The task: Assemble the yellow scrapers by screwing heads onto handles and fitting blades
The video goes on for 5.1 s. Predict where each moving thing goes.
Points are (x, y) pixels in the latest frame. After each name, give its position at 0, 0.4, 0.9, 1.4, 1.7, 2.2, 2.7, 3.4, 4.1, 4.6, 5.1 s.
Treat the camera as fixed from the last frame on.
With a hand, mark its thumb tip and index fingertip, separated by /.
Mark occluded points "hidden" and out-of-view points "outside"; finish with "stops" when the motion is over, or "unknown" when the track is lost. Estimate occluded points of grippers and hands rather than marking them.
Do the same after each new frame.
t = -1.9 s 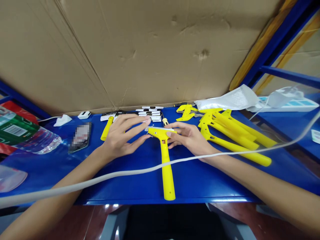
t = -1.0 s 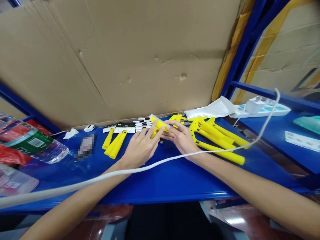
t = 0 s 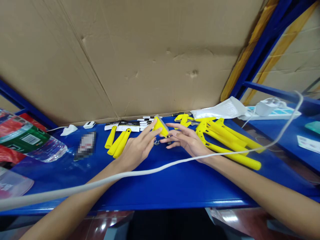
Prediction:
yellow scraper with blade: (158, 129) (137, 133) (147, 141) (145, 142) (130, 132) (125, 130) (135, 142) (134, 141) (137, 145) stops
black and cream screwdriver: (164, 131) (164, 131) (164, 131) (164, 131) (165, 133) (172, 131) (178, 124) (175, 127) (187, 113) (178, 122) (177, 123)
small metal screw: hidden hidden hidden hidden hidden hidden hidden (157, 141) (159, 120) (155, 132) (155, 133)
left hand: (153, 140)/(161, 130) (143, 125)/(139, 115) (154, 135)/(151, 127) (153, 137)/(148, 128) (135, 130)/(130, 117) (131, 123)/(127, 115) (141, 136)/(138, 128) (139, 133)/(138, 126) (144, 136)/(145, 133) (145, 139)/(147, 134) (146, 139)/(148, 134)
right hand: (171, 133)/(166, 124) (170, 132)/(166, 126) (173, 129)/(173, 124) (174, 129)/(170, 125) (167, 140)/(163, 133) (176, 136)/(172, 132) (183, 115)/(186, 114) (179, 119)/(181, 117) (199, 107)/(197, 104) (186, 115)/(187, 112) (184, 116)/(185, 113)

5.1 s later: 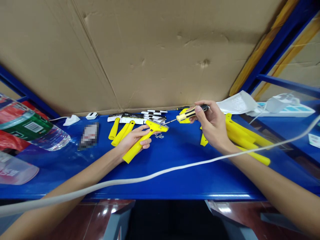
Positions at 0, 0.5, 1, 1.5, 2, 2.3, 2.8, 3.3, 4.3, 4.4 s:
black and cream screwdriver: (186, 115) (186, 116) (185, 116) (185, 116) (186, 117) (186, 117) (185, 120) (175, 115) (175, 118) (176, 118)
right hand: (195, 107)/(195, 105) (194, 108)/(194, 106) (193, 110)/(194, 106) (192, 115)/(192, 108) (193, 115)/(193, 106) (194, 115)/(194, 105) (188, 121)/(191, 109) (175, 125)/(178, 96) (172, 125)/(183, 95) (172, 125)/(181, 98)

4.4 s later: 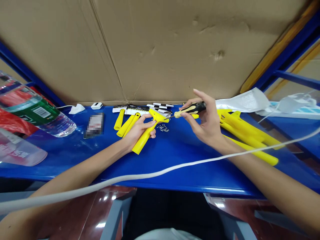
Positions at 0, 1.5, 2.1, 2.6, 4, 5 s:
right hand: (181, 118)/(194, 89) (181, 117)/(192, 100) (178, 123)/(192, 97) (178, 121)/(190, 97) (179, 121)/(189, 103) (181, 118)/(186, 103)

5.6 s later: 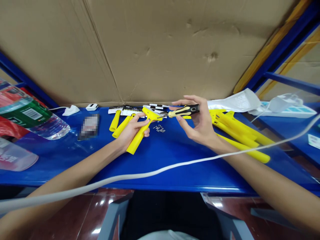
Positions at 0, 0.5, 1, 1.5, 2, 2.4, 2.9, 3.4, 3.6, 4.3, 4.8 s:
yellow scraper with blade: (143, 129) (143, 130) (144, 130) (143, 130) (143, 131) (144, 130) (139, 122) (137, 119) (137, 119) (141, 126) (146, 134)
black and cream screwdriver: (180, 112) (180, 112) (181, 112) (180, 112) (180, 112) (181, 112) (188, 107) (179, 114) (179, 113) (192, 103) (187, 107)
left hand: (152, 121)/(148, 115) (153, 121)/(149, 115) (153, 121)/(148, 115) (153, 121)/(147, 116) (153, 122)/(148, 116) (154, 123)/(149, 116) (147, 114)/(141, 108) (143, 114)/(138, 104) (143, 113)/(138, 104) (149, 118)/(147, 114) (156, 125)/(157, 123)
right hand: (174, 122)/(184, 99) (174, 122)/(184, 102) (174, 122)/(185, 104) (173, 121)/(185, 105) (172, 120)/(182, 103) (172, 120)/(183, 105) (181, 111)/(196, 97) (172, 116)/(180, 107) (173, 116)/(182, 106) (184, 107)/(201, 96) (181, 110)/(195, 98)

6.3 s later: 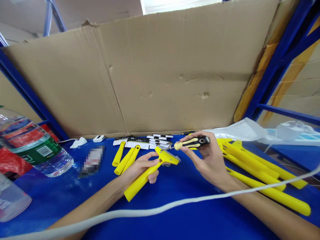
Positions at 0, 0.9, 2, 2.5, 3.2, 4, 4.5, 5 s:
black and cream screwdriver: (187, 143) (187, 144) (191, 142) (196, 151) (193, 150) (188, 157) (189, 154) (196, 140)
small metal screw: (162, 151) (161, 152) (168, 149) (183, 184) (183, 184) (183, 184) (176, 184) (173, 164)
left hand: (161, 160)/(161, 156) (161, 161)/(161, 156) (160, 160)/(161, 155) (159, 160)/(159, 154) (157, 157)/(157, 151) (157, 157)/(157, 150) (157, 157)/(156, 151) (162, 164)/(162, 159)
right hand: (182, 147)/(192, 137) (181, 149)/(192, 137) (184, 145)/(198, 134) (188, 147)/(191, 134) (185, 152)/(191, 135) (182, 163)/(184, 140) (183, 159)/(188, 137) (193, 143)/(198, 123)

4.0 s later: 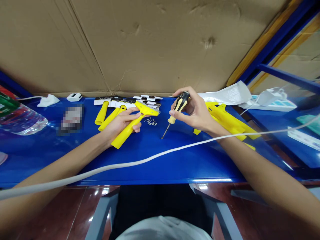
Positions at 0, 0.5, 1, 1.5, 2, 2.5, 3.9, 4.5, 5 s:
yellow scraper with blade: (134, 123) (134, 123) (137, 130) (139, 135) (139, 134) (139, 133) (139, 135) (139, 134) (135, 127)
black and cream screwdriver: (175, 113) (176, 111) (187, 95) (183, 97) (180, 98) (180, 98) (180, 99) (178, 101) (142, 72)
small metal screw: (162, 138) (160, 135) (158, 118) (155, 116) (154, 116) (153, 116) (154, 117) (151, 115) (135, 95)
left hand: (143, 115)/(143, 109) (143, 115)/(142, 110) (148, 121)/(148, 118) (152, 127)/(153, 124) (151, 126)/(155, 123) (151, 126)/(155, 123) (153, 127)/(155, 123) (154, 125)/(153, 122) (146, 115)/(144, 114)
right hand: (168, 118)/(174, 97) (170, 114)/(178, 93) (183, 97)/(193, 76) (179, 99)/(189, 80) (176, 101)/(187, 82) (176, 99)/(188, 82) (176, 97)/(188, 86) (168, 112)/(186, 85) (140, 80)/(132, 53)

